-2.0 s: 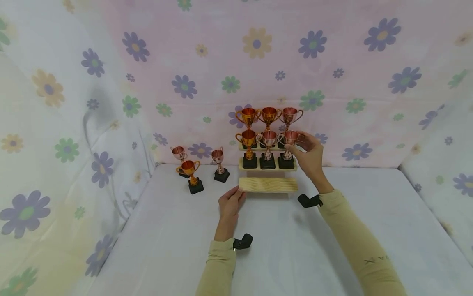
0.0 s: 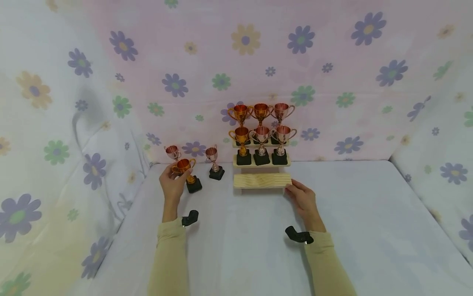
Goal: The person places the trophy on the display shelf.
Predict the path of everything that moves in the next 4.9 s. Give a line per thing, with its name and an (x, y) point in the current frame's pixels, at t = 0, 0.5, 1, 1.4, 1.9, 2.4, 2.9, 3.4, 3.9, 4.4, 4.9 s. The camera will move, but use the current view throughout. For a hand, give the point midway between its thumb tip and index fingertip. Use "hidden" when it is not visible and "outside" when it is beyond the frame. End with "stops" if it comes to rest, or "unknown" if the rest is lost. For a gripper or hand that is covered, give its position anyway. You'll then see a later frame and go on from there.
small gold trophy with black base: (189, 175) (218, 177) (262, 175) (276, 169) (282, 168) stops
left hand: (181, 165) (210, 166) (258, 164) (273, 158) (279, 157) (277, 161) (255, 174) (202, 165) (206, 154) (208, 154) (203, 157)

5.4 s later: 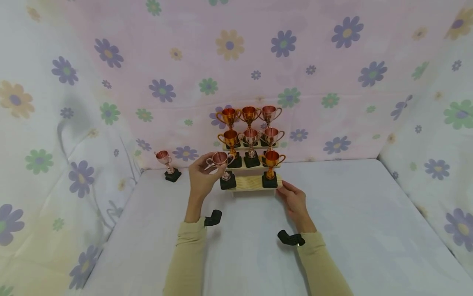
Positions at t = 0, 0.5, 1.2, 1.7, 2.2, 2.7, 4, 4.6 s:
small rose-gold trophy with black base: (225, 170) (249, 174) (251, 171) stops
small rose-gold trophy with black base: (169, 166) (169, 166) (169, 166) (169, 166) (169, 166) (169, 166) (176, 171) (211, 172)
left hand: (216, 160) (243, 164) (246, 160) (237, 162) (179, 173) (157, 167) (170, 160) (204, 161)

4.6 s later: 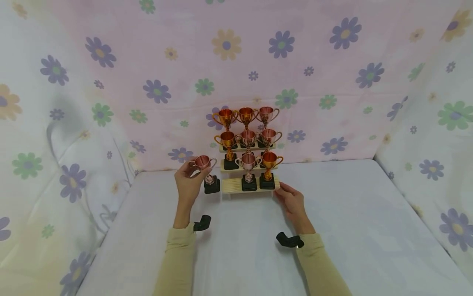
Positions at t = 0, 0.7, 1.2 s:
small rose-gold trophy with black base: (208, 174) (227, 174) (229, 173)
left hand: (200, 163) (223, 164) (225, 162)

